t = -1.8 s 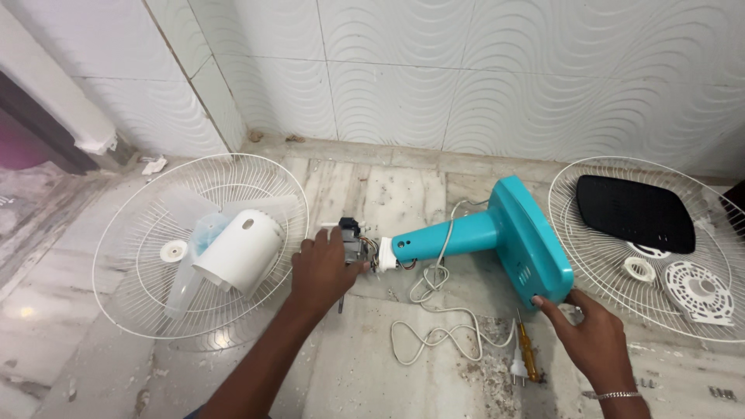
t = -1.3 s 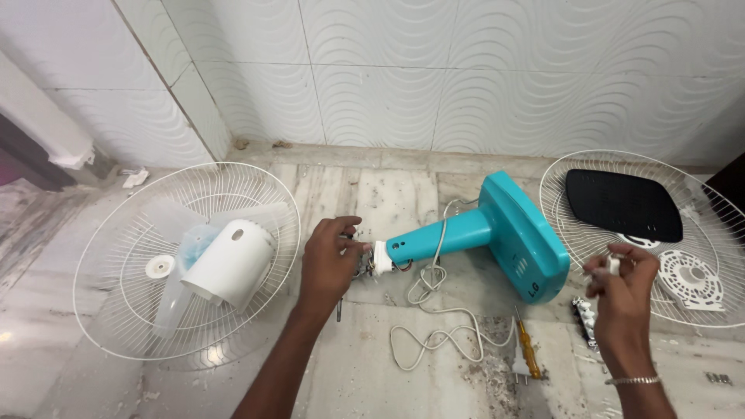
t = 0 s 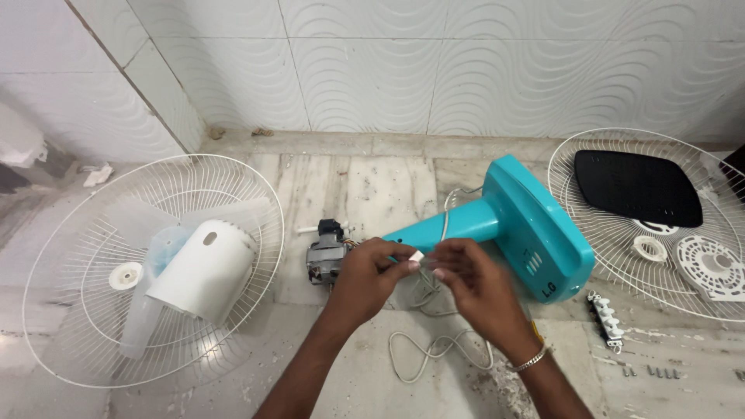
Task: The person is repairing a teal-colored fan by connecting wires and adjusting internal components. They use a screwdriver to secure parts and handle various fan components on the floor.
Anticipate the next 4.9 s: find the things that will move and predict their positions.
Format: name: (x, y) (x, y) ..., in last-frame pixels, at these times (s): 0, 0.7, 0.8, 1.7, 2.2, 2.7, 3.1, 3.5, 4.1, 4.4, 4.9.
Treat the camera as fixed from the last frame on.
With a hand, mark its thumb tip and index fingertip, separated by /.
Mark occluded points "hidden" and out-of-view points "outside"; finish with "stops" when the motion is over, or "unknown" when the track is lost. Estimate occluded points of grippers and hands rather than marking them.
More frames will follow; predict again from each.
small white wing-knob screw: (417, 257) (368, 232) (367, 225) (375, 222) (377, 222) (389, 239) (394, 248) (399, 251) (405, 246) (408, 248) (401, 246)
left hand: (415, 266)/(412, 252) (373, 236)/(365, 226) (371, 229)/(364, 220) (379, 224)/(374, 216) (381, 225)/(375, 217) (392, 246)/(386, 236) (398, 255)/(390, 248) (403, 258)/(397, 249) (414, 254)/(405, 243) (407, 257)/(411, 246) (387, 244)/(398, 222)
right hand: (439, 271)/(440, 251) (477, 250)/(455, 210) (472, 250)/(459, 213) (467, 233)/(469, 253) (466, 223)/(464, 220) (470, 226)/(466, 223) (468, 227)/(466, 221) (467, 228)/(468, 220) (467, 227)/(470, 220) (466, 229)/(469, 219) (482, 246)/(476, 248)

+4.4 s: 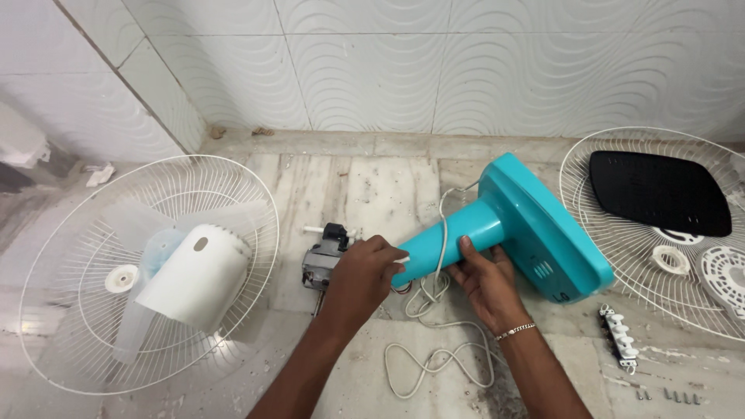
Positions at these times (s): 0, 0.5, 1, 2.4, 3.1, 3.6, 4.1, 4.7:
small white wing-knob screw: (402, 260) (394, 257) (398, 254) (396, 247) stops
left hand: (400, 269)/(405, 258) (379, 255)/(391, 232) (409, 271)/(394, 252) (405, 252)/(395, 237) (385, 266)/(407, 248) (392, 250)/(394, 232) (395, 262)/(403, 253) (398, 251)/(391, 228)
right hand: (465, 240)/(469, 228) (481, 257)/(476, 259) (551, 265)/(564, 229) (542, 279)/(569, 231) (542, 273)/(569, 229) stops

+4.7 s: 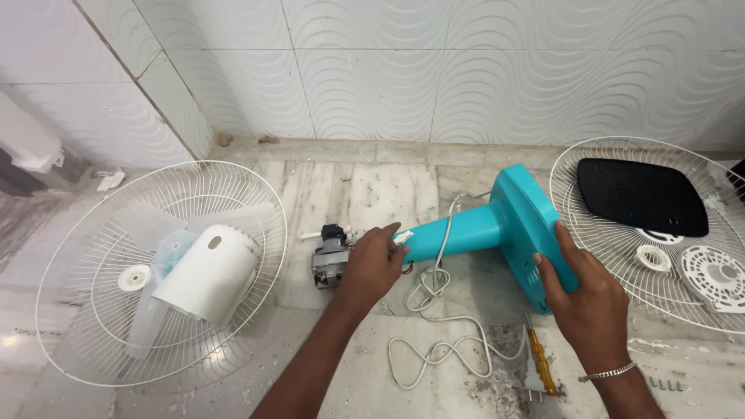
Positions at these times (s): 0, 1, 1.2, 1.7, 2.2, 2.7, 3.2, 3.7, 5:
left hand: (406, 246)/(399, 225) (398, 247)/(406, 228) (388, 249)/(406, 236) (409, 242)/(398, 228) (392, 249)/(410, 232) (408, 245)/(406, 228) (399, 252)/(405, 249) (409, 248)/(403, 223) (399, 246)/(405, 229)

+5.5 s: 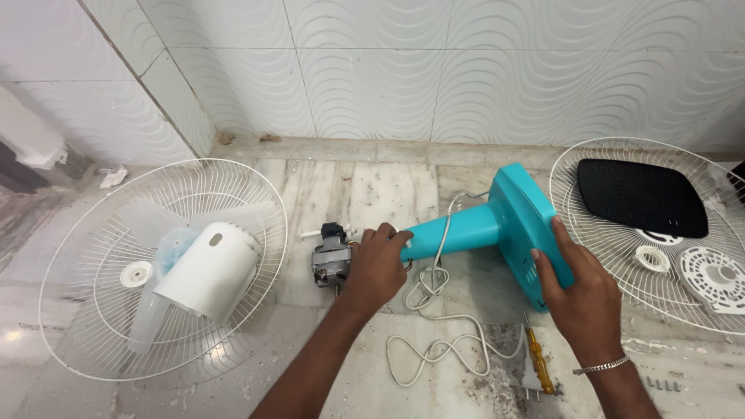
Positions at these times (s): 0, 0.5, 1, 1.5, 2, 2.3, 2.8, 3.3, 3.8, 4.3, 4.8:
left hand: (395, 258)/(409, 236) (402, 244)/(393, 220) (389, 254)/(408, 235) (412, 241)/(387, 234) (386, 251)/(408, 230) (406, 237)/(397, 223) (408, 247)/(406, 235) (390, 242)/(410, 220) (394, 257)/(412, 234) (390, 249)/(411, 237) (423, 234)/(382, 240)

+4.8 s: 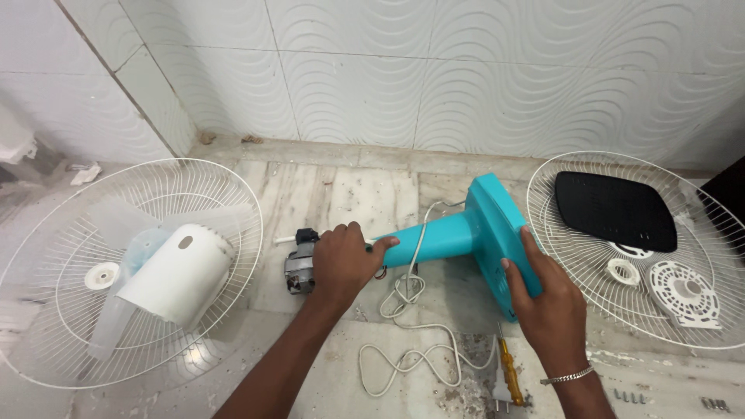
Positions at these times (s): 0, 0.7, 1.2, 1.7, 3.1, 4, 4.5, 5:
left hand: (397, 241)/(356, 246) (382, 252)/(368, 242) (374, 254)/(377, 240) (373, 253)/(377, 238) (376, 288)/(362, 242) (384, 281)/(373, 240) (382, 291)/(376, 240) (385, 288)/(376, 238)
right hand: (506, 265)/(526, 223) (503, 267)/(522, 225) (503, 267)/(524, 226) (502, 266)/(522, 226) (510, 305)/(538, 270) stops

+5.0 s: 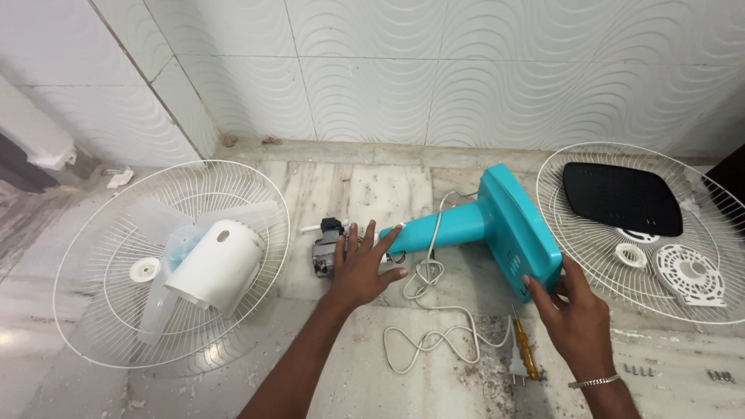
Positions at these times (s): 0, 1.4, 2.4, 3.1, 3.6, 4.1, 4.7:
left hand: (408, 273)/(399, 227) (398, 273)/(392, 231) (344, 295)/(303, 258) (338, 296)/(306, 259) (337, 298)/(305, 257) (334, 287)/(320, 270) (346, 287)/(317, 262)
right hand: (527, 282)/(556, 256) (527, 282)/(558, 253) (522, 287)/(548, 288) (520, 284)/(546, 282) (527, 276)/(554, 249) (514, 286)/(551, 258) (554, 295)/(581, 273)

